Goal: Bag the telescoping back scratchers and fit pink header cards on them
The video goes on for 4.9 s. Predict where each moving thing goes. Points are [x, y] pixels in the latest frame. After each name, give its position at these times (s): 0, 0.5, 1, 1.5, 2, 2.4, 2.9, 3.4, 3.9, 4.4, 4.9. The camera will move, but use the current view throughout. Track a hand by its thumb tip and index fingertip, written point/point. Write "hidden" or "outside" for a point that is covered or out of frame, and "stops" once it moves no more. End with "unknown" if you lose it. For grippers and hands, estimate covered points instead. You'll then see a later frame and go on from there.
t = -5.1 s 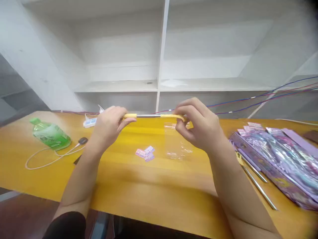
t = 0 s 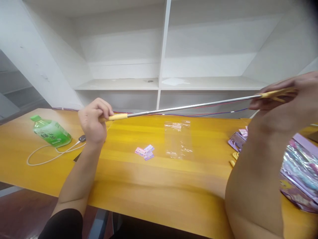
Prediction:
yellow telescoping back scratcher: [186, 107] [171, 107] [154, 114] [151, 118] [152, 122] [152, 120] [152, 124] [144, 115] [153, 116] [148, 117] [156, 120]
clear plastic sleeve bag: [173, 141] [173, 141] [173, 141] [173, 141] [173, 141] [173, 141] [173, 141] [173, 140] [166, 137] [173, 105] [144, 86]
left hand: [101, 106]/[106, 121] [90, 103]/[97, 120] [103, 110]/[109, 125] [114, 115]/[119, 130] [124, 114]/[126, 129] [125, 113]/[127, 127] [147, 127]/[145, 128] [141, 118]/[140, 121] [148, 123]/[155, 119] [151, 120]/[151, 125] [162, 132]/[158, 134]
right hand: [287, 86]/[275, 94] [257, 92]/[250, 95] [203, 98]/[200, 107] [193, 107]/[189, 113] [185, 115]/[179, 118] [182, 115]/[179, 116] [177, 113]/[178, 102] [166, 138]/[168, 134] [165, 134]/[166, 120] [175, 107]/[175, 103] [165, 106]/[168, 108]

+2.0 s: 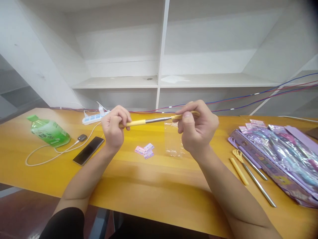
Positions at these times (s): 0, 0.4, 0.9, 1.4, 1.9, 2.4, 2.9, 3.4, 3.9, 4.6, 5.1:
yellow telescoping back scratcher: [152, 121] [152, 118] [151, 122] [143, 114] [152, 114] [148, 116] [155, 118] [186, 103] [169, 119] [168, 120] [166, 120]
clear plastic sleeve bag: [172, 140] [172, 140] [172, 140] [173, 138] [166, 136] [173, 102] [143, 83] [116, 82] [104, 96] [122, 105] [127, 111]
left hand: [123, 112]/[125, 128] [124, 112]/[126, 126] [146, 126]/[145, 127] [141, 117]/[139, 119] [147, 122]/[155, 117] [150, 118]/[151, 123] [162, 131]/[157, 133] [154, 119]/[150, 121] [130, 104]/[134, 106] [134, 105]/[144, 113] [135, 108]/[150, 113]
right hand: [185, 113]/[179, 116] [182, 113]/[179, 114] [176, 111]/[178, 100] [165, 136]/[168, 132] [164, 132]/[165, 119] [175, 105]/[174, 101] [164, 104]/[167, 106] [194, 93]/[185, 99] [162, 119]/[158, 117] stops

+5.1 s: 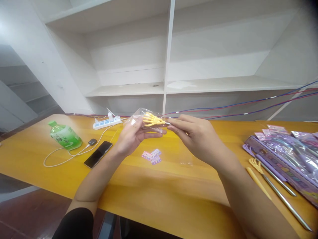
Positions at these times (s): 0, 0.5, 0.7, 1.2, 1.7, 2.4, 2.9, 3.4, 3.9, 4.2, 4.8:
yellow telescoping back scratcher: [174, 126] [172, 128] [172, 128] [158, 124] [152, 117] [143, 123] [143, 121] [134, 118] [136, 120] [135, 119] [136, 116]
clear plastic sleeve bag: [137, 118] [136, 116] [135, 117] [129, 110] [127, 110] [132, 119] [133, 117] [125, 111] [127, 111] [127, 110] [128, 108]
left hand: [144, 115]/[157, 119] [147, 117]/[160, 121] [146, 118]/[159, 121] [144, 114]/[151, 116] [149, 119]/[152, 117] [167, 142]/[162, 151] [147, 114]/[155, 116] [139, 108]/[142, 112] [141, 112]/[145, 115] [139, 111]/[145, 114] [139, 112]/[150, 114]
right hand: [171, 126]/[163, 124] [169, 126]/[164, 113] [169, 125]/[173, 103] [171, 135]/[169, 129] [176, 126]/[171, 129] [179, 141]/[164, 120] [161, 130]/[163, 115] [163, 135]/[157, 126] [163, 140]/[162, 137] [160, 138]/[164, 141] [161, 134]/[160, 137]

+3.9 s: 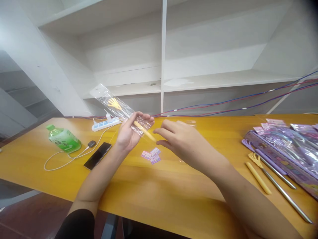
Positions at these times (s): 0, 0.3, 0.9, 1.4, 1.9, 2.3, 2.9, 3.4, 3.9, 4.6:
yellow telescoping back scratcher: [132, 121] [131, 120] [132, 117] [133, 118] [141, 119] [135, 114] [131, 117] [134, 119] [134, 116] [135, 112]
clear plastic sleeve bag: [122, 112] [123, 111] [123, 109] [127, 112] [136, 115] [130, 110] [122, 112] [125, 114] [127, 111] [127, 106]
left hand: [137, 112]/[141, 115] [135, 112]/[141, 114] [135, 112]/[146, 114] [135, 113]/[144, 113] [145, 115]/[151, 117] [146, 117]/[151, 120] [160, 135]/[155, 125] [162, 136]/[158, 132] [161, 137]/[153, 127] [147, 124]/[148, 119]
right hand: [160, 139]/[159, 137] [157, 137]/[161, 140] [157, 133]/[156, 136] [154, 142]/[156, 138] [156, 134]/[160, 136] [159, 130]/[160, 133] [157, 127]/[162, 130] [156, 129]/[160, 130] [156, 127]/[161, 137] [158, 124]/[167, 133]

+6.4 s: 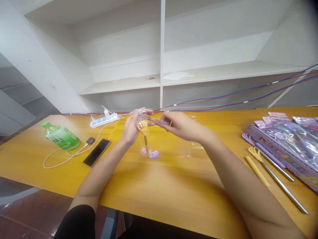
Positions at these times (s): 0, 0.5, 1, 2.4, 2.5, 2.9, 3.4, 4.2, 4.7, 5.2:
yellow telescoping back scratcher: [146, 140] [148, 146] [148, 145] [146, 150] [145, 150] [145, 150] [144, 152] stops
clear plastic sleeve bag: [145, 135] [147, 141] [148, 141] [146, 143] [144, 143] [144, 144] [144, 146] [145, 149] stops
pink header card: [161, 123] [150, 131] [150, 127] [165, 116] [165, 116] [153, 120] [149, 121] [144, 130] stops
left hand: [139, 108]/[151, 113] [143, 111]/[156, 119] [144, 112]/[154, 125] [146, 118]/[149, 121] [144, 117]/[147, 118] [142, 117]/[142, 120] [141, 116]/[135, 125] [140, 116]/[138, 128] [138, 117]/[138, 130] [136, 116]/[137, 130]
right hand: [158, 124]/[166, 126] [158, 127]/[159, 134] [160, 125]/[152, 127] [164, 120]/[164, 128] [168, 121]/[165, 132] [159, 124]/[164, 120] [157, 125]/[158, 122] [159, 132]/[144, 129] [161, 135]/[138, 131] [161, 136]/[139, 132]

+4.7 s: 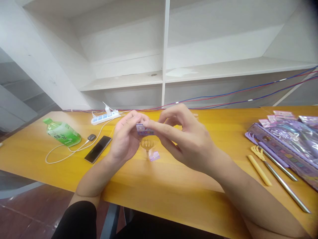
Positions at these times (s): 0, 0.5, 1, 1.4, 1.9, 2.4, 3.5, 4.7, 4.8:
yellow telescoping back scratcher: [148, 151] [147, 151] [147, 150] [148, 150] [152, 147] [155, 146] stops
clear plastic sleeve bag: [148, 147] [147, 146] [147, 146] [148, 146] [153, 143] [155, 142] stops
pink header card: [146, 129] [145, 127] [145, 130] [147, 132] [158, 124] [155, 121] [157, 121] stops
left hand: [141, 113]/[140, 127] [138, 112]/[139, 126] [138, 112]/[140, 124] [139, 113]/[141, 124] [157, 125]/[164, 120] [166, 124]/[165, 131] [161, 121]/[167, 128] [162, 123]/[166, 135] [162, 123]/[167, 136]
right hand: [164, 132]/[141, 127] [164, 133]/[141, 128] [158, 135]/[146, 131] [157, 137]/[146, 133] [168, 117]/[158, 117] [166, 122]/[159, 123] [170, 119]/[174, 123] [157, 128]/[164, 136] [158, 128]/[165, 136]

